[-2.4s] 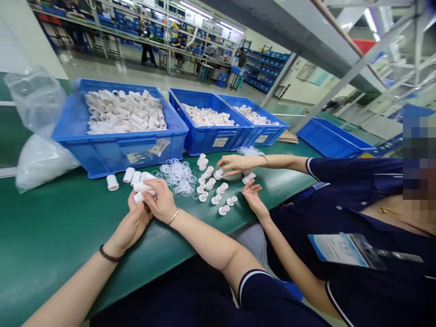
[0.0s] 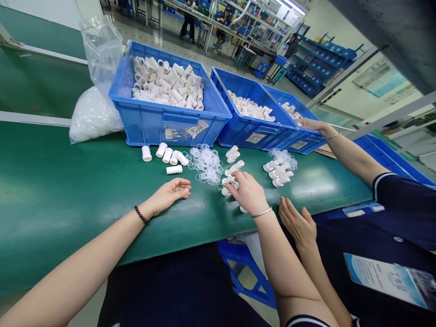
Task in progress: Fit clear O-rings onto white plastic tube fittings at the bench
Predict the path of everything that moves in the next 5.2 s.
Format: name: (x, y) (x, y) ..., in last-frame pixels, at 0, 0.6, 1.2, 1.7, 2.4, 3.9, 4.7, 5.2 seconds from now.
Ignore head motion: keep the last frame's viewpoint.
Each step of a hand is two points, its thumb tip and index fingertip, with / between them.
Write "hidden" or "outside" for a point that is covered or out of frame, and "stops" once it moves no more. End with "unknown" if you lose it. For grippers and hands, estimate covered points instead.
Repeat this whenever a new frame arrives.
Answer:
short white plastic tube: (146, 153) (146, 153) (146, 153) (146, 153) (146, 153) (154, 164) (178, 177) (175, 174)
clear O-ring: hidden hidden hidden (190, 165) (181, 171) hidden hidden hidden
clear O-ring: hidden hidden hidden hidden hidden (188, 167) (184, 174) (178, 168)
left hand: (190, 190)/(191, 185) (188, 187)/(190, 182) (179, 180)/(182, 171) (179, 177)/(177, 170) (179, 175)/(178, 172) (160, 168)/(159, 163) (180, 182)/(180, 179) (176, 166)/(178, 170)
right hand: (226, 185)/(232, 178) (229, 187)/(229, 182) (193, 165)/(191, 165) (194, 165)/(191, 165) (183, 171)/(179, 172) (192, 166)/(190, 167) (183, 171)/(182, 172) (181, 170)/(181, 169)

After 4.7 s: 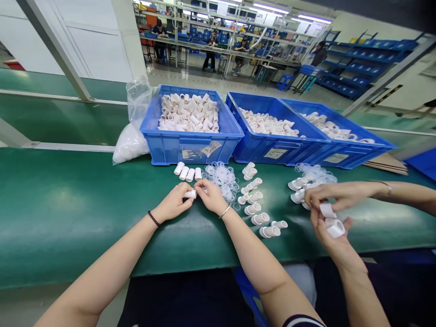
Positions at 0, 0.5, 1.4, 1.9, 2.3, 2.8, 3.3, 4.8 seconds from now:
short white plastic tube: (191, 193) (188, 190) (189, 192) (196, 188) (194, 189) (186, 185) (248, 173) hidden
left hand: (192, 199)/(193, 196) (189, 184)/(190, 187) (191, 189)/(190, 183) (193, 193)/(193, 182) (193, 191)/(191, 182) (187, 189)/(185, 181) (192, 195)/(188, 181) (175, 181)/(184, 173)
right hand: (196, 188)/(195, 189) (193, 187)/(194, 186) (196, 185)/(193, 185) (193, 192)/(196, 176) (195, 190)/(193, 179) (190, 190)/(191, 179) (254, 176)/(253, 168) (219, 193)/(217, 185)

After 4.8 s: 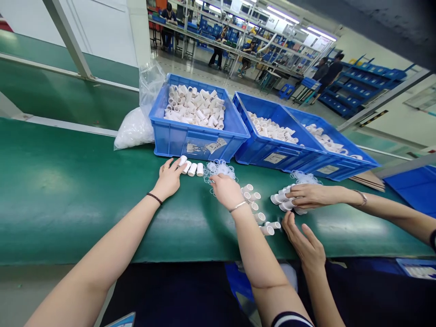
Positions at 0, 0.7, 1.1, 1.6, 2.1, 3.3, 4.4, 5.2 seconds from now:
short white plastic tube: (181, 162) (187, 175) (191, 184) (190, 180) (188, 185) hidden hidden hidden
short white plastic tube: (187, 166) (187, 166) (187, 166) (187, 166) (187, 166) (183, 183) (190, 181) (193, 184)
clear O-ring: hidden (212, 176) (197, 182) (194, 178) hidden hidden hidden hidden
right hand: (222, 189)/(220, 181) (221, 173)/(218, 171) (199, 181)/(198, 182) (195, 179)/(195, 181) (193, 181)/(190, 179) (210, 175)/(211, 175) (234, 177)/(225, 180) (191, 186)/(188, 184)

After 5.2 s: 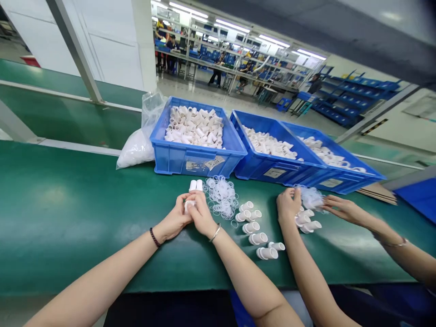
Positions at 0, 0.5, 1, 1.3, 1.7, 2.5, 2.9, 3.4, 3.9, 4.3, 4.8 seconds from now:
short white plastic tube: hidden (184, 205) (188, 207) (187, 205) (187, 205) (177, 200) (153, 194) (157, 191) (157, 191) (156, 192) (177, 202)
short white plastic tube: (189, 206) (192, 203) (195, 199) (196, 198) (195, 199) (182, 194) (158, 187) (162, 186) (164, 187) (163, 187) (187, 199)
handful of white plastic fittings: hidden hidden hidden hidden hidden (260, 122) (185, 174) (176, 179) (177, 186) stops
left hand: (198, 215)/(193, 197) (197, 208)/(196, 200) (197, 208)/(198, 203) (198, 206)/(198, 203) (197, 207)/(198, 203) (188, 201)/(185, 193) (166, 189)/(162, 184) (169, 191)/(167, 181) (169, 191)/(168, 182) (168, 191)/(167, 183) (190, 206)/(189, 191)
right hand: (189, 206)/(186, 203) (259, 128)/(258, 121) unknown

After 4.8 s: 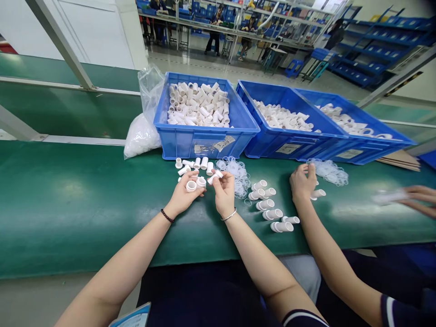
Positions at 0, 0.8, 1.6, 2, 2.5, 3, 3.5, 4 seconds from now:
short white plastic tube: (191, 186) (192, 187) (202, 197) (199, 194) (196, 190) (193, 190) (196, 192) (212, 204)
short white plastic tube: (201, 183) (207, 185) (209, 195) (210, 191) (205, 195) (203, 194) (221, 186) (286, 192)
left hand: (204, 189)/(201, 175) (208, 192)/(208, 179) (213, 200)/(214, 194) (212, 195)/(210, 188) (208, 189)/(207, 189) (203, 186)/(202, 182) (207, 188)/(207, 185) (218, 213)/(216, 203)
right hand: (203, 180)/(205, 171) (219, 174)/(218, 174) (216, 192)/(214, 194) (215, 188)/(213, 190) (212, 190)/(209, 189) (207, 201)/(210, 201) (228, 192)/(226, 187) (290, 184)/(296, 179)

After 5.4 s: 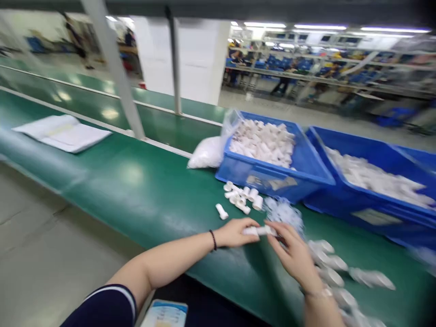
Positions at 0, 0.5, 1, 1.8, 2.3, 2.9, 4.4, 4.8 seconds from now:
short white plastic tube: (251, 232) (250, 219) (248, 221) (249, 220) (246, 224) (248, 221) hidden hidden
white flanged fitting: (221, 212) (221, 212) (221, 212) (221, 212) (221, 212) (221, 212) (253, 216) (256, 223)
clear O-ring: hidden (272, 226) (260, 224) (256, 221) hidden hidden hidden hidden
clear O-ring: hidden hidden hidden hidden hidden hidden (264, 223) (252, 221)
left hand: (258, 244)/(260, 230) (254, 225)/(256, 215) (256, 232)/(251, 216) (254, 218)/(253, 218) (251, 214)/(250, 220) (248, 211)/(247, 212) (249, 217)/(249, 213) (253, 225)/(247, 220)
right hand: (268, 236)/(263, 224) (277, 225)/(273, 224) (265, 223)/(262, 223) (260, 221)/(255, 220) (256, 220)/(253, 221) (253, 231)/(254, 231) (268, 223)/(264, 222) (255, 220)/(252, 219)

